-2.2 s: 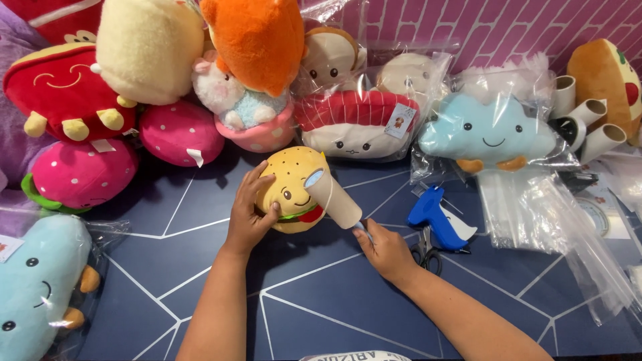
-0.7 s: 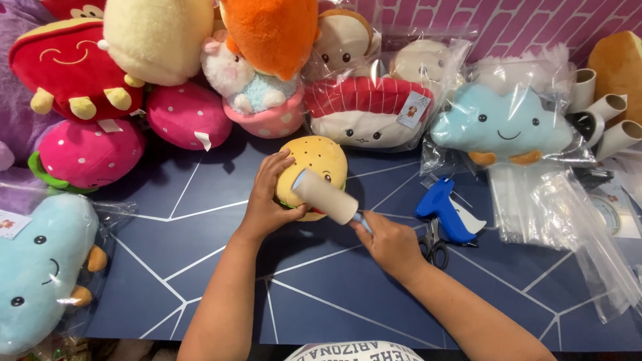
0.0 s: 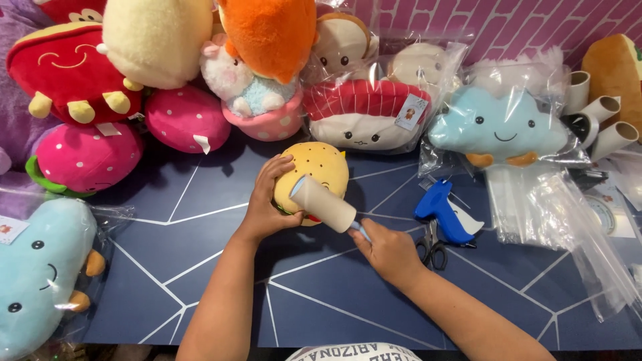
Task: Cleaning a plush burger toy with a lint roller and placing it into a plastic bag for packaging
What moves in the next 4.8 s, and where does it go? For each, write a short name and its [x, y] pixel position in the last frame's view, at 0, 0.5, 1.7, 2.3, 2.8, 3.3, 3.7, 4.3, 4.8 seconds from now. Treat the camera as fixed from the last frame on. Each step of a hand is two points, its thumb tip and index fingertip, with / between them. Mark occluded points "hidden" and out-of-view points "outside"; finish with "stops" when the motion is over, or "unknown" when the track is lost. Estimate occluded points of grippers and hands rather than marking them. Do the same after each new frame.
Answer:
plush burger toy: [312, 180] [306, 181] [311, 182] [313, 183] [310, 177] [314, 172] stops
lint roller with light blue handle: [332, 209] [324, 191] [346, 185] [360, 175] [338, 198] [333, 205] [334, 199] [353, 175] [341, 189]
left hand: [308, 213]/[293, 165] [304, 209]/[258, 146] [310, 210]/[296, 168] [312, 209]/[290, 164] [298, 188]/[286, 159] [312, 200]/[293, 162] [303, 199]/[298, 170] [299, 195]/[294, 169] [299, 194]/[294, 168]
right hand: [354, 235]/[364, 229] [348, 217]/[365, 217] [364, 213]/[378, 225] [371, 204]/[379, 219] [356, 226]/[364, 231] [356, 228]/[368, 229] [357, 225]/[370, 220] [364, 208]/[380, 212] [357, 218]/[373, 221]

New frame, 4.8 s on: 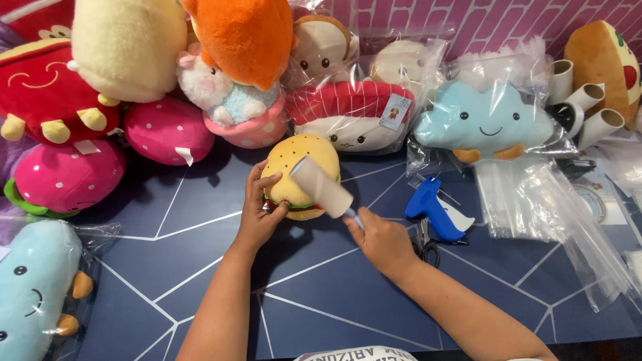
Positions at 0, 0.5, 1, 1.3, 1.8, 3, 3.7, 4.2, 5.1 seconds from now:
plush burger toy: [302, 175] [302, 174] [298, 176] [284, 194] [299, 200] [304, 205] [300, 197] [289, 195] [300, 204]
lint roller with light blue handle: [328, 194] [317, 203] [354, 171] [353, 187] [346, 177] [325, 174] [312, 212] [337, 180] [351, 178]
left hand: [286, 201]/[279, 175] [284, 200]/[279, 173] [307, 211]/[267, 167] [283, 231]/[244, 166] [296, 240]/[252, 166] [299, 246]/[249, 169] [296, 240]/[267, 172] [287, 225]/[259, 168] [293, 242]/[269, 181]
right hand: [346, 222]/[362, 224] [341, 229]/[356, 226] [363, 197]/[373, 218] [368, 213]/[383, 233] [360, 209]/[378, 214] [345, 207]/[371, 214] [339, 234]/[356, 232] [349, 209]/[357, 211] [369, 205]/[383, 220]

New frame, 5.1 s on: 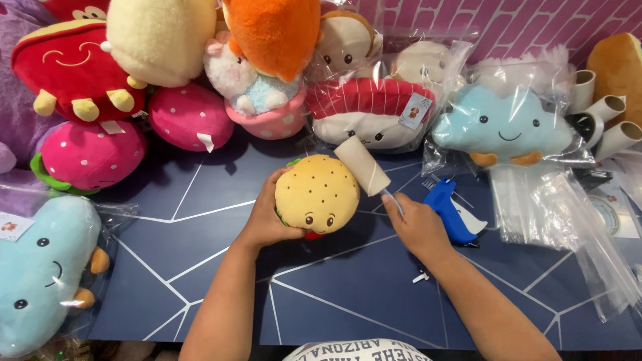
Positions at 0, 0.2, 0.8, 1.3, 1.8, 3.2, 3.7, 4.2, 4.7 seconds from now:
plush burger toy: [317, 196] [321, 199] [329, 201] [327, 202] [323, 195] [306, 189] [325, 201] [313, 193] [311, 192]
lint roller with light blue handle: [368, 173] [357, 201] [365, 173] [339, 186] [313, 225] [351, 191] [361, 167] [362, 177] [369, 181]
left hand: [308, 232]/[288, 170] [312, 236]/[302, 175] [314, 240]/[282, 160] [313, 240]/[276, 161] [312, 242]/[291, 162] [301, 219]/[279, 164] [315, 238]/[303, 173] [300, 227]/[285, 168] [297, 223]/[279, 161]
right hand: [385, 201]/[397, 217] [380, 224]/[396, 239] [384, 205]/[406, 215] [362, 221]/[387, 229] [344, 246]/[367, 249] [365, 215]/[367, 219] [386, 184]/[398, 203] [378, 198]/[384, 223] [380, 205]/[377, 227]

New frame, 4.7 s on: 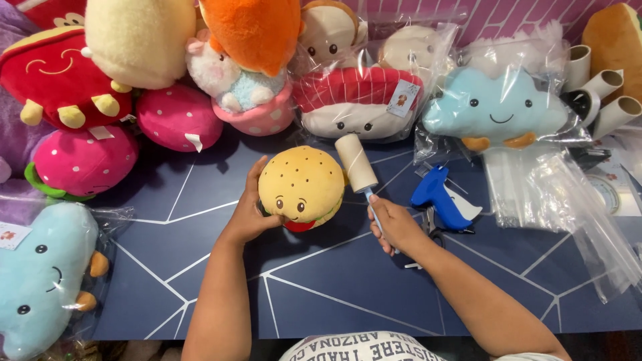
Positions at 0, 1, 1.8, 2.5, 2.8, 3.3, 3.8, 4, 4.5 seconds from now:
lint roller with light blue handle: [360, 173] [349, 186] [350, 177] [347, 184] [344, 183] [348, 179] [349, 172] [349, 187] [354, 170]
left hand: [289, 219]/[267, 158] [275, 197]/[281, 176] [278, 203]/[282, 181] [262, 193]/[280, 191] [288, 201]/[277, 194] [268, 201]/[291, 195] [264, 188]/[282, 199] [286, 202]/[275, 200] [282, 206]/[290, 188]
right hand: [373, 196]/[370, 219] [362, 205]/[361, 230] [364, 200]/[361, 223] [359, 204]/[356, 228] [356, 208]/[356, 231] [363, 201]/[360, 225] [363, 198]/[360, 221] [362, 203]/[360, 227] [367, 195]/[362, 218]

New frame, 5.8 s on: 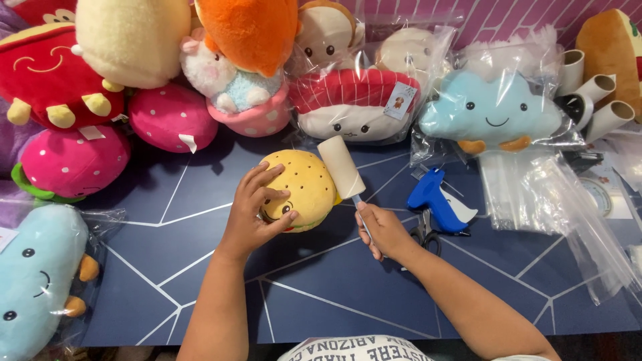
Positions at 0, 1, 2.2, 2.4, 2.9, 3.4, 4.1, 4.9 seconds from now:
lint roller with light blue handle: [347, 176] [363, 165] [352, 176] [355, 173] [352, 173] [352, 176] [345, 180] [348, 170]
left hand: [299, 211]/[288, 195] [295, 205]/[299, 193] [305, 207]/[306, 189] [307, 207]/[306, 185] [291, 196]/[290, 181] [289, 192]/[280, 174] [285, 194]/[260, 162] [286, 201]/[263, 158]
right hand: [360, 202]/[358, 226] [377, 191]/[372, 213] [365, 201]/[362, 226] [372, 195]/[367, 219] [366, 199]/[362, 223] [363, 202]/[359, 227] [358, 210]/[353, 232] [360, 201]/[376, 214]

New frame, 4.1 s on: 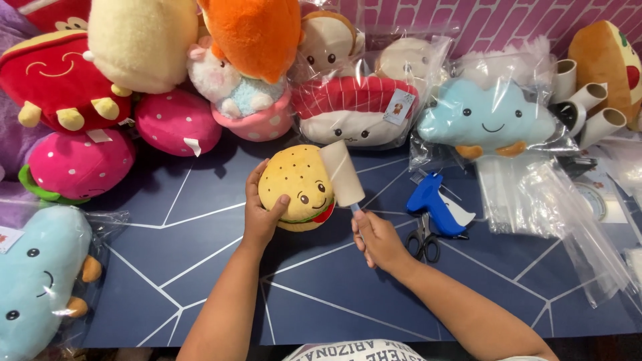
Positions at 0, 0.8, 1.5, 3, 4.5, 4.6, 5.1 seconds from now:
plush burger toy: [297, 187] [299, 186] [305, 190] [308, 190] [291, 186] [279, 186] [289, 181]
lint roller with light blue handle: [346, 183] [349, 173] [304, 195] [319, 218] [350, 178] [340, 179] [349, 179]
left hand: [287, 196]/[263, 164] [287, 203]/[266, 160] [297, 211]/[268, 160] [287, 202]/[277, 167] [272, 196]/[255, 166] [261, 196]/[244, 166] [287, 206]/[257, 158]
right hand: [358, 212]/[354, 233] [360, 203]/[377, 215] [333, 222]/[359, 222] [347, 238]/[362, 237] [361, 206]/[370, 208] [351, 205]/[361, 200] [373, 187]/[377, 183]

